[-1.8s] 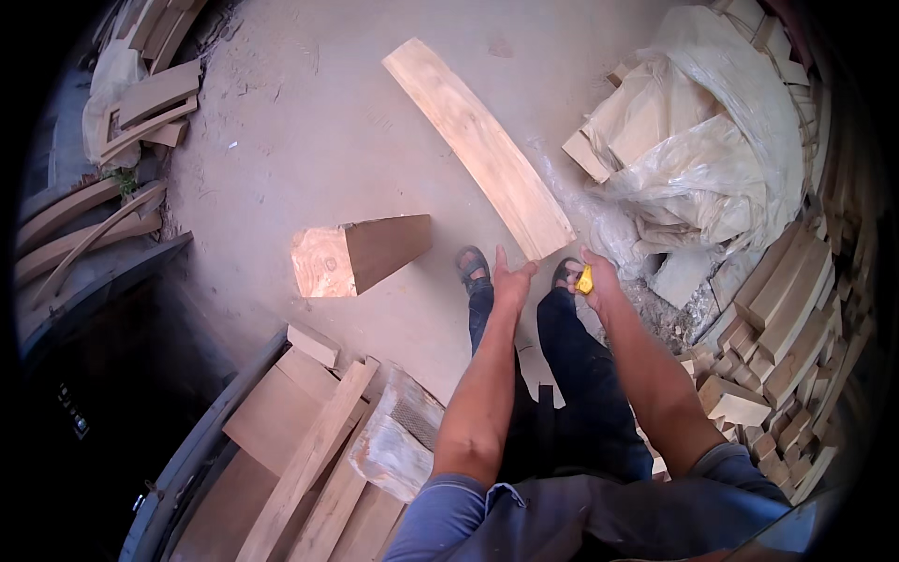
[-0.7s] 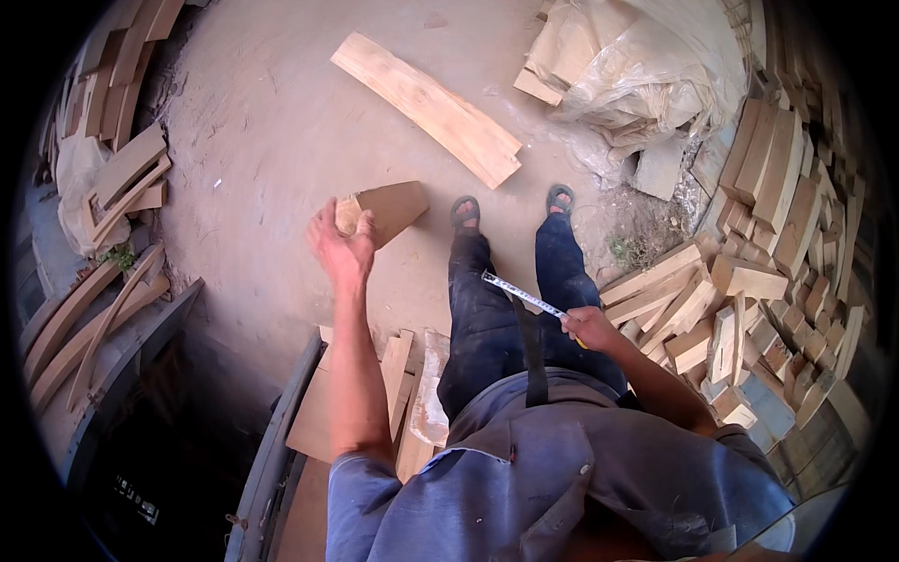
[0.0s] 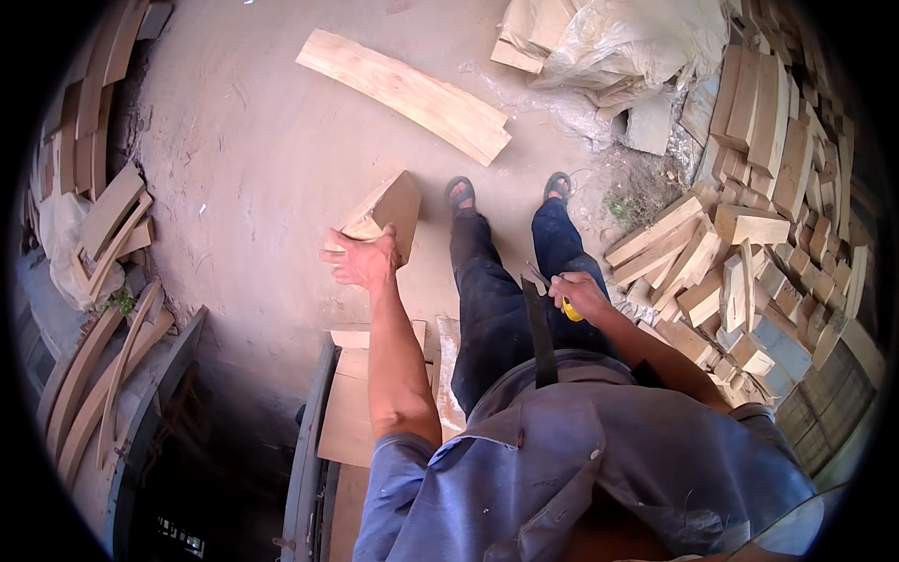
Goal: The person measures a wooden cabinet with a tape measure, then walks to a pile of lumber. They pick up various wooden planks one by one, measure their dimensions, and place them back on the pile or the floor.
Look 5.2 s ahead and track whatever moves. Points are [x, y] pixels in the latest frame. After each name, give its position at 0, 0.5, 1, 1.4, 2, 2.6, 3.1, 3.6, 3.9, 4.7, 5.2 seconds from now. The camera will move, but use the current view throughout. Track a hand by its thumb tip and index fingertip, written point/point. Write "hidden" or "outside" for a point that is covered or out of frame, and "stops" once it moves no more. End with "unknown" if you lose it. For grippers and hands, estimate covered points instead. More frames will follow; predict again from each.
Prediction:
yellow tape measure: [570, 309] [570, 312] [474, 303] [467, 295] [549, 313] [689, 318] [712, 247] hidden hidden [663, 325] [709, 306]
thick knotty wooden block: [382, 221] [386, 231] [408, 249] [402, 243] [434, 266] [559, 189] [708, 85] stops
left hand: [387, 233]/[328, 231] [396, 261]/[342, 263] [397, 267]/[373, 271] [363, 249]/[388, 240] [450, 279]/[472, 262] [740, 247]/[724, 243] [778, 231]/[760, 201] [468, 261]/[429, 235] [441, 300]/[411, 275] [673, 324]/[673, 317] [708, 283]/[713, 262]
right hand: [555, 280]/[554, 297] [558, 284]/[555, 297] [443, 281]/[441, 278] [429, 279]/[438, 276] [526, 298]/[522, 304] [700, 292]/[689, 282] [724, 237]/[717, 232] [607, 328]/[604, 326] [637, 303]/[639, 294] [652, 330]/[667, 278] [704, 305]/[696, 304]

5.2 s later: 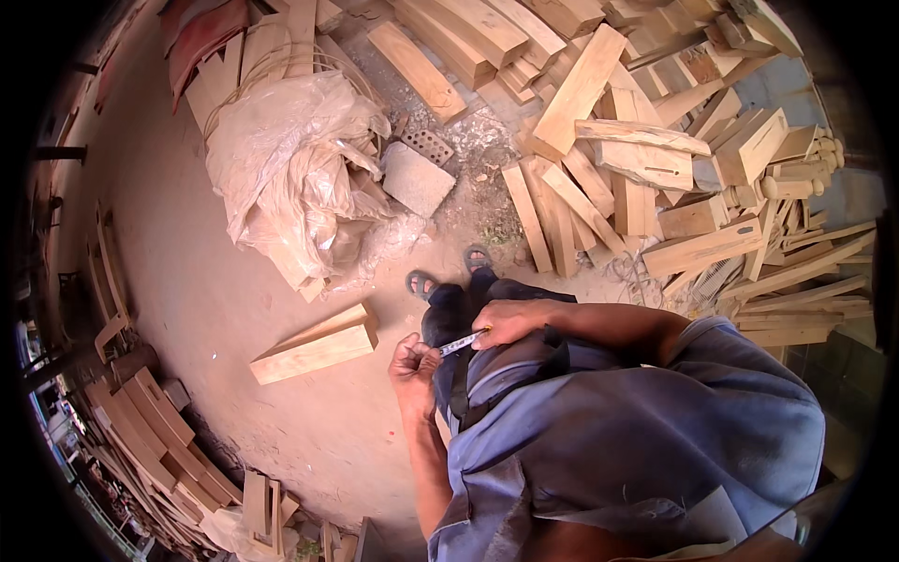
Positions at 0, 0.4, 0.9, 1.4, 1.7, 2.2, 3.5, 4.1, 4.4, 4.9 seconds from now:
yellow tape measure: [492, 334] [508, 246] [503, 213] [474, 117] [452, 118] [455, 144] [463, 83] [469, 63] [468, 59] [481, 87]
thick knotty wooden block: [417, 72] [417, 72] [417, 72] [417, 72] [417, 72] [417, 72] [417, 72] [409, 74] [409, 77] [421, 54]
left hand: [434, 351]/[420, 335] [240, 302]/[226, 298] [240, 223]/[237, 226] [285, 164]/[272, 176] [294, 118]/[273, 124] [297, 118]/[272, 121] [292, 119]/[270, 123] [460, 113]/[425, 121] [455, 117]/[422, 119] [440, 77]/[423, 93]
right hand: [479, 346]/[490, 339] [498, 258]/[513, 264] [478, 189]/[480, 203] [459, 106]/[460, 111] [443, 112]/[443, 112] [443, 133]/[446, 139] [457, 70]/[453, 80] [469, 56]/[461, 62] [465, 54]/[457, 61] [476, 75]/[472, 82]

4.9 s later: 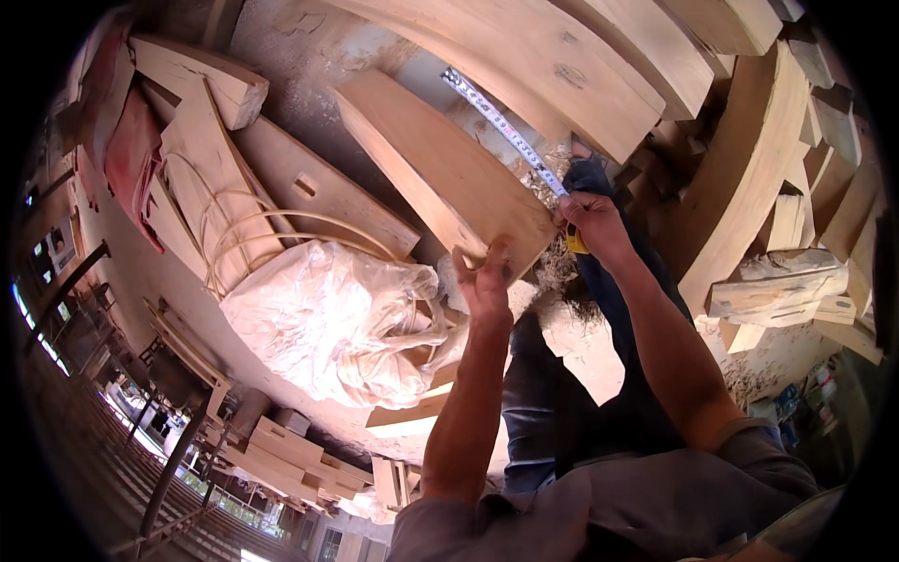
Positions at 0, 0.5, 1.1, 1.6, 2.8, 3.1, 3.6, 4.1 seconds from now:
yellow tape measure: [577, 239] [563, 320] [551, 448] [590, 362] [569, 365] [568, 369] [580, 393] [534, 453]
thick knotty wooden block: [442, 176] [492, 323] [471, 458] [460, 481] [488, 456] [490, 453] [475, 451] [458, 458]
left hand: [499, 242]/[472, 237] [491, 389]/[501, 367] [453, 503]/[473, 479] [480, 514]/[476, 495] [501, 493]/[511, 480] [497, 491]/[510, 475] [440, 483]/[452, 469] [413, 482]/[422, 462]
right hand: [564, 201]/[558, 216] [547, 309]/[542, 317] [540, 423]/[537, 435] [549, 350]/[567, 353] [542, 368]/[553, 357] [535, 365]/[549, 362] [554, 368]/[556, 376] [506, 434]/[508, 437]

